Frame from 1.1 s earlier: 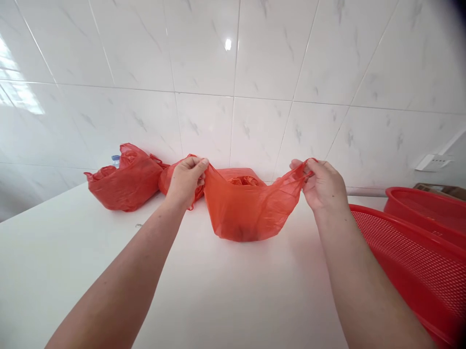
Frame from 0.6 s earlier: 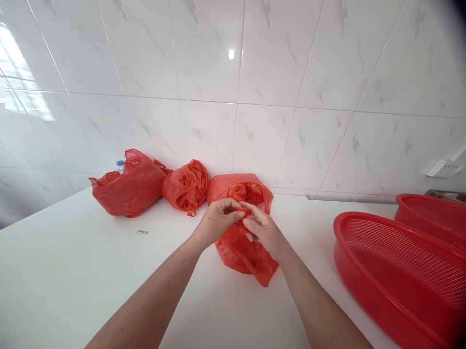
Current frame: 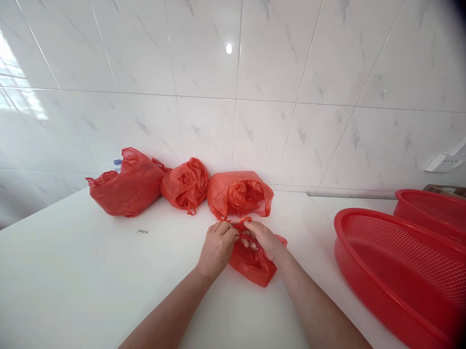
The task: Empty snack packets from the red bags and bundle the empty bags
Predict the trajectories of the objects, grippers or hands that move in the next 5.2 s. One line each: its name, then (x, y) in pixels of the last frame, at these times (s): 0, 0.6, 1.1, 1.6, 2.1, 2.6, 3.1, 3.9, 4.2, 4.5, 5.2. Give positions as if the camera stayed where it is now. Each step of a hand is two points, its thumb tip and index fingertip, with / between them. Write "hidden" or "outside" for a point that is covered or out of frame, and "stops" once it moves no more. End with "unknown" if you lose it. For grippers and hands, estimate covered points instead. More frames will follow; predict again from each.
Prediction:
red plastic bag: (253, 257) (253, 250) (250, 249) (246, 237) (243, 240) (243, 241) (245, 246) (244, 244) (202, 238) (143, 238) (112, 241)
left hand: (236, 235)/(241, 236) (229, 234)/(235, 235) (229, 233)/(233, 235) (200, 221)/(204, 223) (233, 231)/(229, 219) (232, 228)/(233, 234) (233, 229)/(234, 230) (224, 224)/(226, 232) (165, 219)/(171, 226) (88, 241)/(97, 245) (127, 228)/(89, 221)
right hand: (244, 221)/(244, 234) (242, 234)/(238, 227) (250, 224)/(244, 223) (275, 222)/(273, 217) (248, 219)/(249, 213) (248, 221)/(245, 216) (241, 234)/(236, 223) (262, 215)/(259, 219) (276, 212)/(267, 218) (249, 224)/(249, 219) (243, 224)/(242, 209)

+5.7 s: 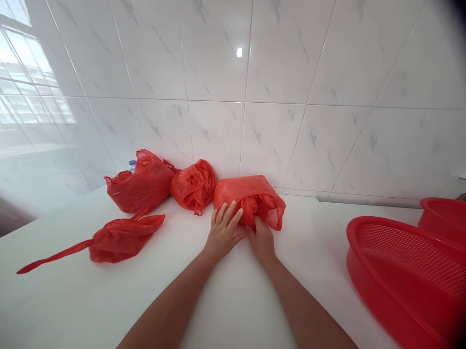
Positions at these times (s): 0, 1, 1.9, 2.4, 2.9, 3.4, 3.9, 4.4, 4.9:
red plastic bag: hidden (252, 220) (261, 216) (279, 233) (273, 264) (268, 254) (264, 245) (269, 241) (264, 247)
left hand: (242, 234)/(241, 211) (236, 217)/(237, 200) (260, 232)/(257, 205) (251, 221)/(247, 199) (248, 217)/(245, 199) (255, 267)/(262, 262) (255, 252)/(252, 256) (241, 242)/(236, 236) (222, 235)/(213, 217)
right hand: (250, 227)/(248, 216) (257, 237)/(255, 229) (264, 224)/(269, 226) (287, 226)/(284, 225) (297, 232)/(293, 237) (290, 230)/(284, 232) (255, 258)/(254, 253) (298, 236)/(300, 238) (296, 240)/(298, 244)

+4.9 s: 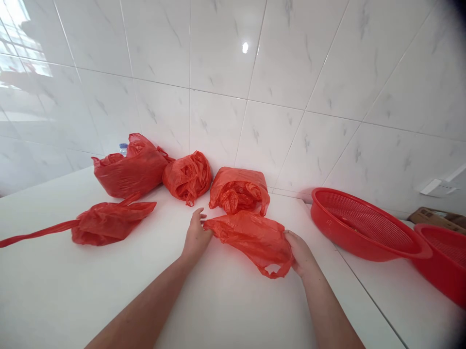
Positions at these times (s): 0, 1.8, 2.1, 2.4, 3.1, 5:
red plastic bag: (252, 239) (245, 259) (247, 259) (242, 254) (243, 255) (238, 253)
red plastic mesh basket: (366, 225) (366, 225) (366, 225) (366, 225) hidden (389, 290)
right hand: (282, 234)/(283, 239) (266, 249)/(259, 246) (276, 234)/(269, 234) (300, 228)/(297, 225) unknown

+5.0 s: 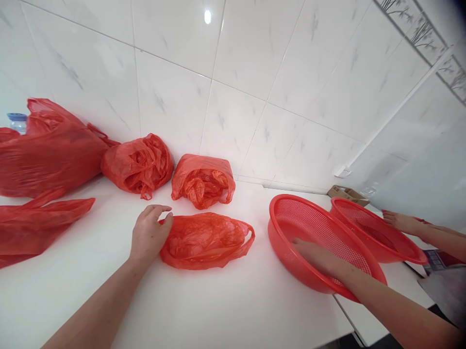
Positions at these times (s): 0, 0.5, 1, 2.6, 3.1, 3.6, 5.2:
red plastic mesh basket: (323, 245) (323, 245) (323, 245) (323, 245) (323, 245) (323, 245) (309, 246)
red snack packet with white label: hidden (304, 231) (252, 220) (199, 250) stops
red snack packet with yellow print: (311, 260) (311, 260) (311, 260) hidden hidden (300, 212) (215, 249)
left hand: (170, 214)/(172, 211) (169, 210)/(167, 207) (175, 214)/(171, 208) (180, 222)/(180, 224) (181, 221)/(180, 223) (181, 222)/(181, 223) (180, 227)/(180, 226)
right hand: (293, 242)/(292, 245) (309, 240)/(299, 233) (259, 225)/(249, 219) unknown

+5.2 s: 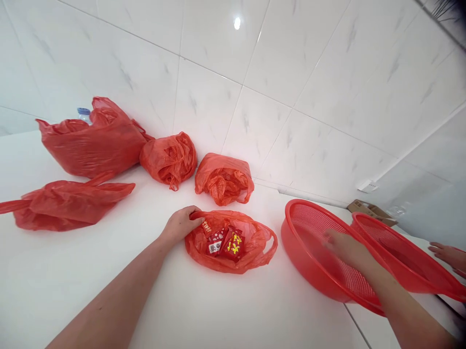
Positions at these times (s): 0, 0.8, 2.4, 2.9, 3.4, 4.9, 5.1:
red plastic bag: (229, 242) (232, 243) (236, 229) (231, 233) (235, 233) (226, 236) (226, 238)
red plastic mesh basket: (331, 254) (323, 237) stops
left hand: (203, 219)/(202, 218) (202, 218)/(202, 219) (191, 203)/(187, 199) (197, 198)/(194, 205) (205, 204)/(200, 197) (216, 206)/(217, 206) (224, 214)/(222, 214)
right hand: (327, 234)/(329, 234) (281, 251)/(278, 257) (273, 205)/(269, 203) unknown

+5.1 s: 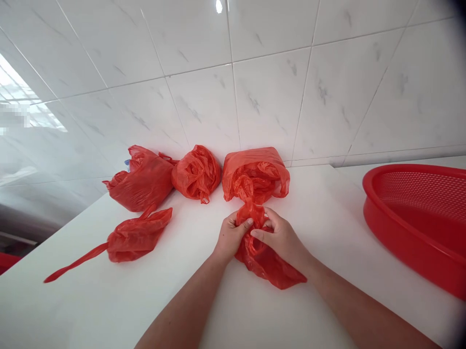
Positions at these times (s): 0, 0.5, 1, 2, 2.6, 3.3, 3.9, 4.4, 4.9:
red plastic bag: (264, 250) (270, 246) (277, 253) (272, 247) (274, 248) (272, 231) (274, 238) (256, 240) (171, 228)
left hand: (254, 221)/(253, 220) (254, 222)/(249, 226) (264, 236)/(263, 213) (251, 228)/(256, 227) (258, 230)/(262, 230) (235, 217)/(237, 225) (269, 242)/(257, 209) (240, 231)/(243, 230) (172, 228)/(160, 216)
right hand: (254, 229)/(254, 212) (275, 205)/(273, 211) (266, 212)/(267, 222) (274, 225)/(272, 227) (273, 224)/(266, 218) (304, 207)/(301, 205) (275, 218)/(273, 207) (269, 222)/(266, 211) (269, 225)/(266, 221)

